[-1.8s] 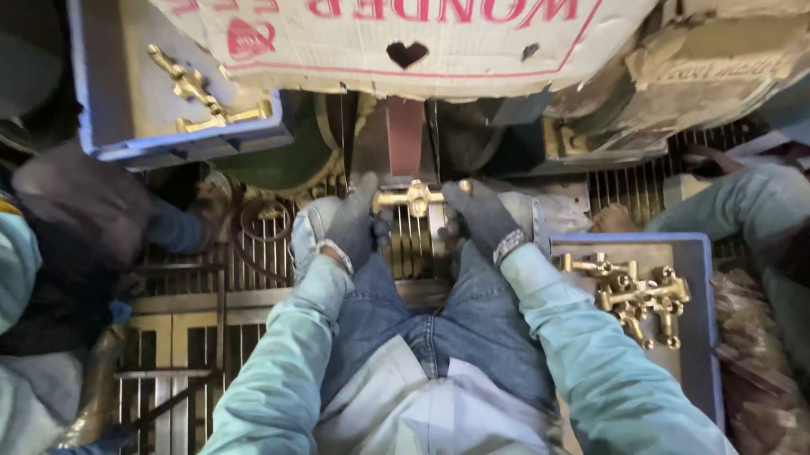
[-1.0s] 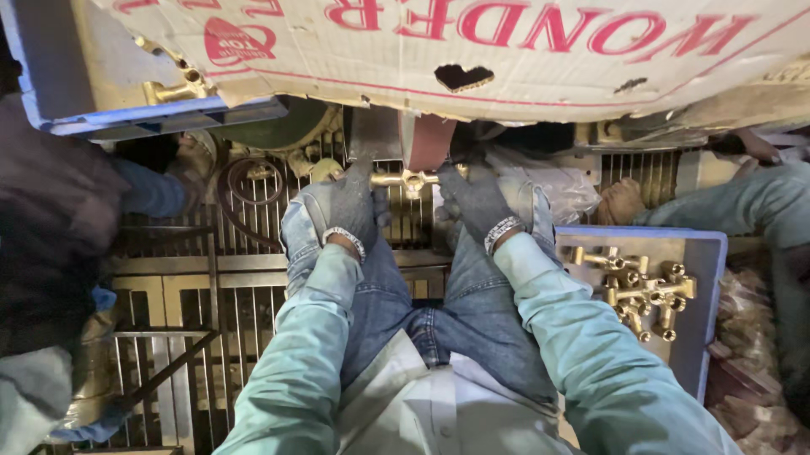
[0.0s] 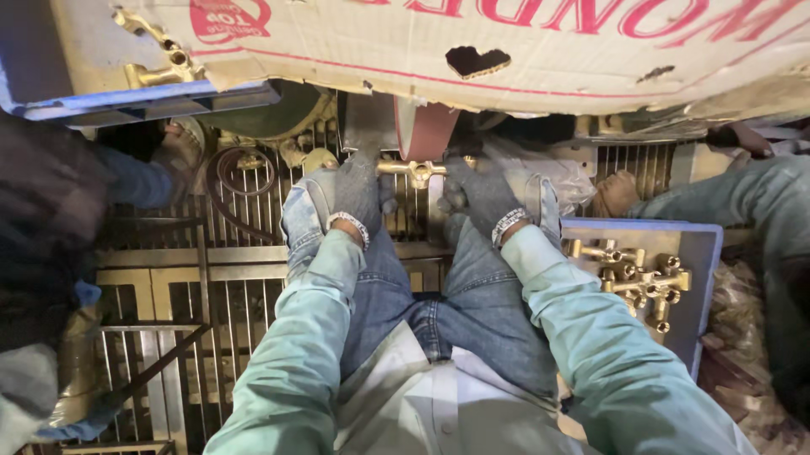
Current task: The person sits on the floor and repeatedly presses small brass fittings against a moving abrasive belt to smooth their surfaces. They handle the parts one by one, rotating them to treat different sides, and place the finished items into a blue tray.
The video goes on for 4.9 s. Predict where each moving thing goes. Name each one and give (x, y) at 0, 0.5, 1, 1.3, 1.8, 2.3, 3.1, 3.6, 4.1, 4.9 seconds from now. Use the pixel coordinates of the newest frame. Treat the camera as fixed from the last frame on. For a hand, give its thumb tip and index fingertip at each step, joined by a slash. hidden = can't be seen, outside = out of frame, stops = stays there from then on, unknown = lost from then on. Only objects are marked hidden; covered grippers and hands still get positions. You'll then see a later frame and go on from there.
brass cross-shaped fitting: (419, 171) (411, 170) (409, 164) (406, 235) hidden hidden hidden hidden hidden hidden
brass cross-shaped fitting: (607, 254) (607, 254) (607, 254) (607, 254) (607, 254) (605, 237) (695, 265) (438, 284) (426, 236) (442, 166)
left hand: (370, 150)/(379, 164) (361, 144)/(369, 160) (359, 139)/(370, 156) (346, 193)/(355, 188) (118, 94)/(147, 91) (407, 207)/(415, 213) (437, 213)/(442, 217) (420, 245)/(421, 248) (365, 211)/(375, 230) (384, 143)/(388, 173)
right hand: (450, 161)/(452, 178) (440, 157)/(443, 174) (439, 158)/(442, 170) (449, 262)/(451, 218) (634, 285)/(646, 274) (570, 254)/(591, 229) (742, 249)/(719, 233) (416, 301)/(435, 216) (490, 246)/(476, 232) (496, 162)/(474, 154)

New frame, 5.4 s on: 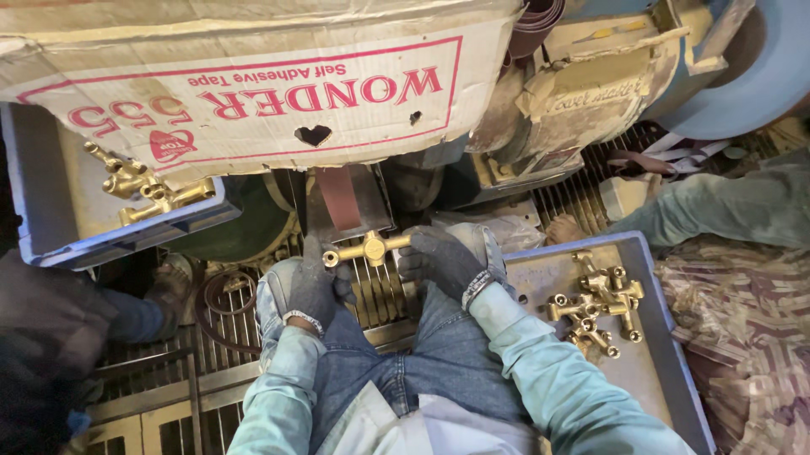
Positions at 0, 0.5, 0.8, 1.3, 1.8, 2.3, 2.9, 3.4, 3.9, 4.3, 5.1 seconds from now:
brass cross-shaped fitting: (373, 249) (375, 248) (374, 248) (373, 246) (380, 244) (380, 246) (394, 246) (401, 249) (355, 258) (354, 254) (350, 278)
left hand: (313, 236)/(337, 256) (320, 243)/(338, 257) (321, 243)/(338, 256) (320, 241)/(338, 255) (332, 242)/(342, 247) (327, 240)/(346, 252) (392, 261)/(379, 253) (377, 249)/(390, 247) (313, 265)/(323, 263) (322, 262)/(324, 263) (304, 278)/(312, 274)
right hand: (416, 236)/(406, 236) (417, 236)/(406, 239) (417, 237)/(406, 238) (418, 235)/(407, 236) (420, 228)/(409, 235) (416, 234)/(411, 238) (408, 238)/(413, 236) (409, 233)/(418, 235) (397, 240)/(393, 240) (385, 240)/(376, 246) (393, 279)/(384, 272)

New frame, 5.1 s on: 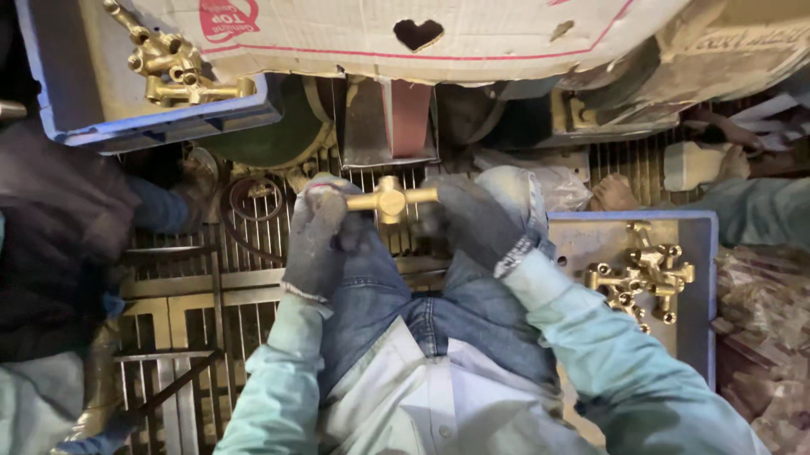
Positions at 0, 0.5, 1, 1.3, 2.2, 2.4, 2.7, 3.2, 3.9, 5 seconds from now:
brass cross-shaped fitting: (390, 200) (420, 165) (420, 168) (421, 169) (430, 160) (424, 163) (428, 167) (444, 192) (398, 176) (394, 169)
left hand: (341, 191)/(350, 189) (416, 188)/(395, 183) (398, 176)/(388, 167) (390, 202)/(375, 193) (380, 212)/(369, 194) (380, 205)/(372, 182) (377, 160)/(373, 156) (402, 235)/(375, 195) (366, 178)/(359, 176) (356, 157)/(359, 163)
right hand: (435, 208)/(426, 199) (460, 163)/(459, 172) (461, 161)/(457, 171) (464, 156)/(456, 164) (458, 149)/(448, 152) (462, 149)/(454, 153) (470, 160)/(462, 168) (499, 168)/(473, 161) (427, 172)/(417, 168) (444, 196)/(441, 190)

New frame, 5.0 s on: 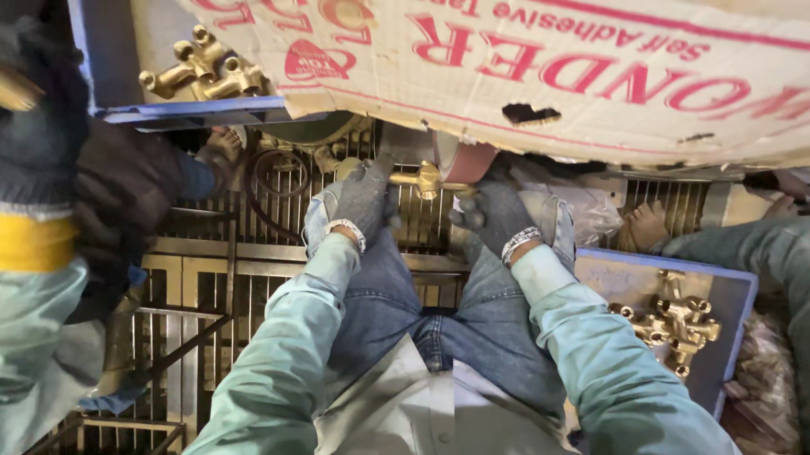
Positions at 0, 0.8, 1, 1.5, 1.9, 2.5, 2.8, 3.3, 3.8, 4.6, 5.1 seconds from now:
brass cross-shaped fitting: (428, 181) (426, 187) (431, 202) (485, 276) (476, 246) (457, 185) (458, 189) (461, 186) (461, 176) (475, 207) (437, 190)
left hand: (393, 166)/(393, 171) (385, 165)/(388, 172) (373, 180)/(387, 184) (406, 256)/(419, 249) (424, 235)/(428, 239) (433, 177)/(436, 180) (410, 167)/(422, 175) (404, 162)/(417, 173) (409, 156)/(421, 170) (421, 228)/(418, 193) (402, 195)/(396, 183)
right hand: (473, 214)/(472, 208) (476, 192)/(468, 200) (482, 209)/(476, 204) (464, 321)/(465, 295) (505, 267)/(500, 238) (496, 190)/(493, 188) (501, 189)/(495, 191) (505, 198)/(502, 165) (487, 191)/(496, 160) (536, 189)/(512, 187) (457, 202)/(459, 189)

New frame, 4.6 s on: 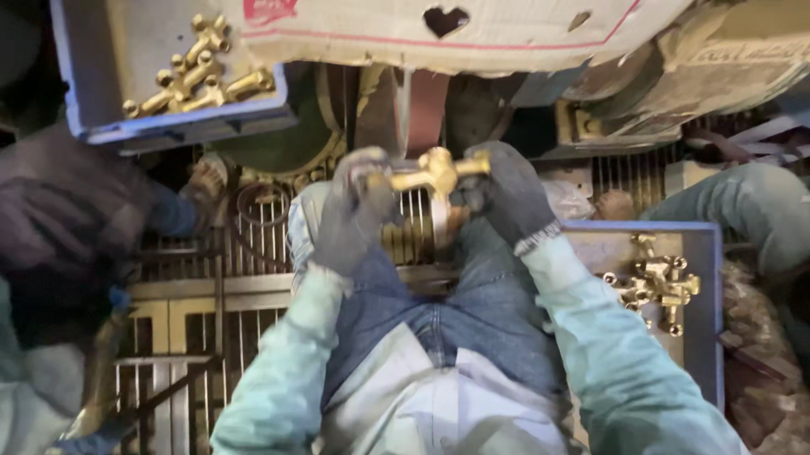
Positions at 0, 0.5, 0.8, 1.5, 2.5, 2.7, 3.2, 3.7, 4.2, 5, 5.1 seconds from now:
brass cross-shaped fitting: (438, 173) (409, 174) (403, 175) (402, 171) (397, 168) (406, 195) (448, 196) (432, 169) (431, 174) (450, 213) (456, 232)
left hand: (388, 191)/(383, 161) (375, 179)/(369, 170) (379, 178)/(368, 169) (361, 156)/(362, 161) (344, 151)/(359, 157) (373, 194)/(373, 184) (435, 213)/(433, 188) (423, 177)/(423, 175) (425, 176)/(427, 172) (424, 211)/(431, 199) (409, 219)/(419, 216)
right hand: (492, 153)/(472, 157) (430, 186)/(431, 175) (416, 201)/(431, 193) (440, 194)/(431, 179) (446, 165)/(442, 167) (450, 221)/(459, 182) (450, 214)/(455, 173) (433, 179)/(431, 162) (441, 162)/(441, 181) (463, 216)/(453, 205) (474, 244)/(462, 225)

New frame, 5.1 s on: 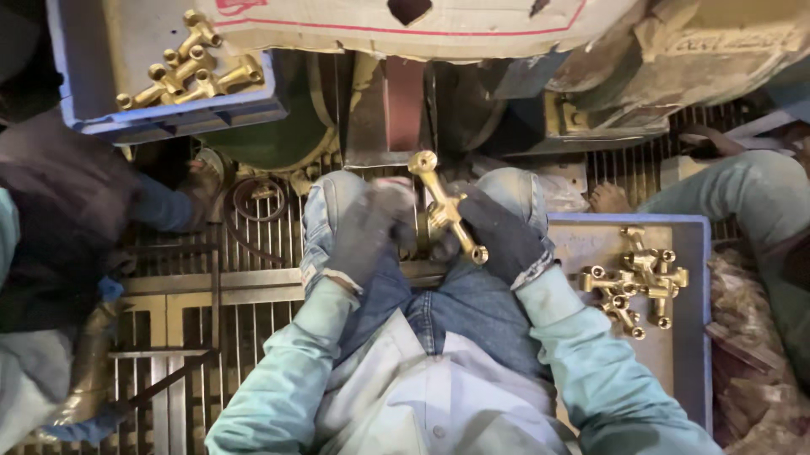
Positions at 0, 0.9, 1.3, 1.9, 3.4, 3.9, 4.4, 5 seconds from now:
brass cross-shaped fitting: (445, 210) (414, 155) (407, 153) (408, 154) (408, 158) (405, 156) (378, 182) (196, 48)
left hand: (397, 194)/(408, 193) (366, 135)/(379, 156) (363, 136)/(371, 153) (364, 132)/(371, 148) (363, 137)/(372, 156) (363, 137)/(373, 154) (324, 140)/(324, 127) (330, 146)/(339, 141)
right hand: (463, 221)/(451, 202) (445, 143)/(446, 161) (432, 152)/(431, 162) (435, 141)/(441, 156) (436, 147)/(439, 161) (433, 145)/(436, 160) (421, 229)/(424, 197) (431, 205)/(431, 187)

